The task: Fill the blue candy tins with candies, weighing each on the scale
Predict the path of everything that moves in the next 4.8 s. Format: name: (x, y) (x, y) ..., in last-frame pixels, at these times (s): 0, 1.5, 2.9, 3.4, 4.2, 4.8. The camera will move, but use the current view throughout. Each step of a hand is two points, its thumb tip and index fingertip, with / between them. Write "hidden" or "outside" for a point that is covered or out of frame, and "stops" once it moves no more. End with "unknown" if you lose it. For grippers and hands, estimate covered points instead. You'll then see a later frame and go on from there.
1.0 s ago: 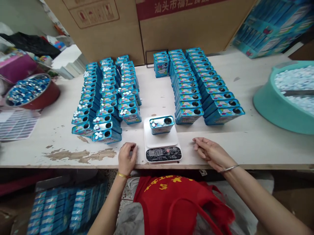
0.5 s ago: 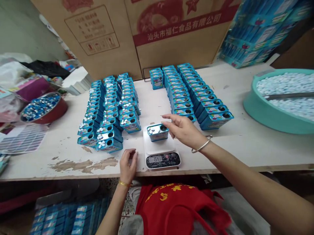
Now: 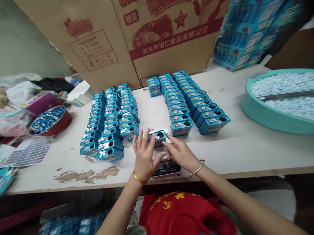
blue candy tin: (158, 138) (152, 88) (156, 91) stops
left hand: (165, 152)/(158, 134) (155, 89)/(155, 82) (149, 142)/(146, 138) (141, 164)/(142, 165) (161, 151)/(156, 136) (170, 144)/(166, 123)

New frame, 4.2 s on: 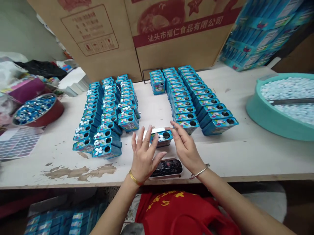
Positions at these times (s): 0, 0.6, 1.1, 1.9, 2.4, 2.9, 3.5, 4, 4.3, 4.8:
blue candy tin: (161, 138) (161, 138) (161, 138) (161, 138) (161, 138) (161, 138) (161, 138) (151, 105) (158, 88) (161, 91)
small handful of white candies: hidden hidden (287, 96) (197, 119) (170, 132) (174, 133) (181, 133) (196, 151) stops
left hand: (165, 152)/(160, 135) (177, 145)/(175, 121) unknown
right hand: (174, 132)/(169, 122) (239, 106)/(237, 99) (286, 93)/(286, 94) (188, 122)/(188, 123) (167, 137)/(164, 136) (169, 130)/(171, 132) (174, 130)/(177, 131) (192, 144)/(191, 147) unknown

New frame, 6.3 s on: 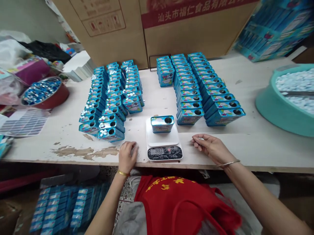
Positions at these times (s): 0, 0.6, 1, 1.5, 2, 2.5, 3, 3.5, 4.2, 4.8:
blue candy tin: (162, 123) (162, 123) (162, 123) (162, 123) (162, 123) (158, 98) (164, 77) (167, 80) stops
blue candy tin: (132, 104) (132, 104) (132, 104) (132, 104) (132, 104) (132, 104) (132, 104) (130, 102) (164, 123) (162, 123)
small handful of white candies: (197, 140) (168, 117) (166, 117) hidden hidden hidden hidden hidden hidden hidden
left hand: (137, 147)/(137, 145) (137, 146)/(136, 144) (136, 146)/(136, 144) (137, 146)/(137, 145) (136, 147)/(136, 145) (157, 101)/(159, 93) (165, 77)/(166, 70) (134, 105)/(133, 103) (171, 125)/(168, 120) (138, 131)/(135, 126)
right hand: (193, 137)/(194, 139) (168, 118)/(165, 121) (165, 119)/(163, 118) (189, 119)/(191, 118) (179, 120)/(180, 123) (186, 132)/(184, 137) (188, 134)/(184, 137) (189, 138)/(186, 138) (191, 138)/(189, 138) (190, 139)/(191, 140)

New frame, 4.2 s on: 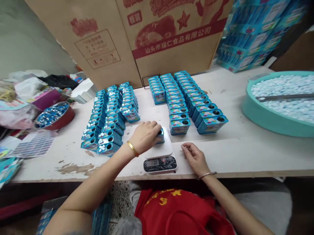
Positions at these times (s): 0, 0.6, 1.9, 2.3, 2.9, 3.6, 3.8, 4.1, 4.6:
small handful of white candies: hidden hidden hidden hidden (191, 110) (159, 129) (156, 130) (178, 130) hidden
left hand: (161, 138)/(158, 133) (132, 146)/(130, 141) (132, 156)/(132, 149) (138, 159)/(138, 153) (140, 159)/(139, 154) (139, 159)/(140, 156) stops

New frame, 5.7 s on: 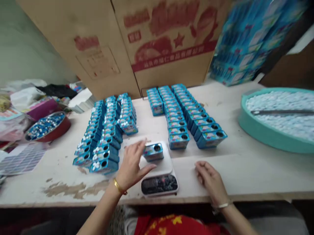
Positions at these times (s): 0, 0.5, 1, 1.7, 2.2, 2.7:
blue candy tin: (154, 151) (157, 111) stops
blue candy tin: (129, 127) (129, 127) (128, 126) (155, 150) stops
small handful of white candies: hidden (195, 171) (195, 173) (202, 174) (194, 169) (159, 147)
left hand: (151, 161)/(147, 143) (155, 111)/(157, 106) (134, 125)/(132, 122) (158, 155)/(159, 150) (134, 163)/(133, 161) (137, 162)/(137, 154)
right hand: (195, 163)/(196, 168) (187, 167)/(186, 168) (187, 170)/(187, 170) (199, 166)/(200, 166) (194, 168)/(194, 164) (158, 148)/(160, 149)

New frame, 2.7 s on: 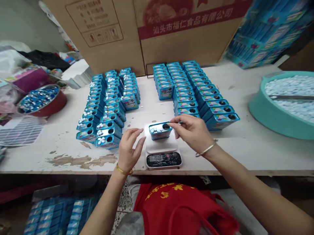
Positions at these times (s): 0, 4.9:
blue candy tin: (130, 102) (163, 127)
left hand: (144, 139)/(144, 131) (170, 125)/(171, 125)

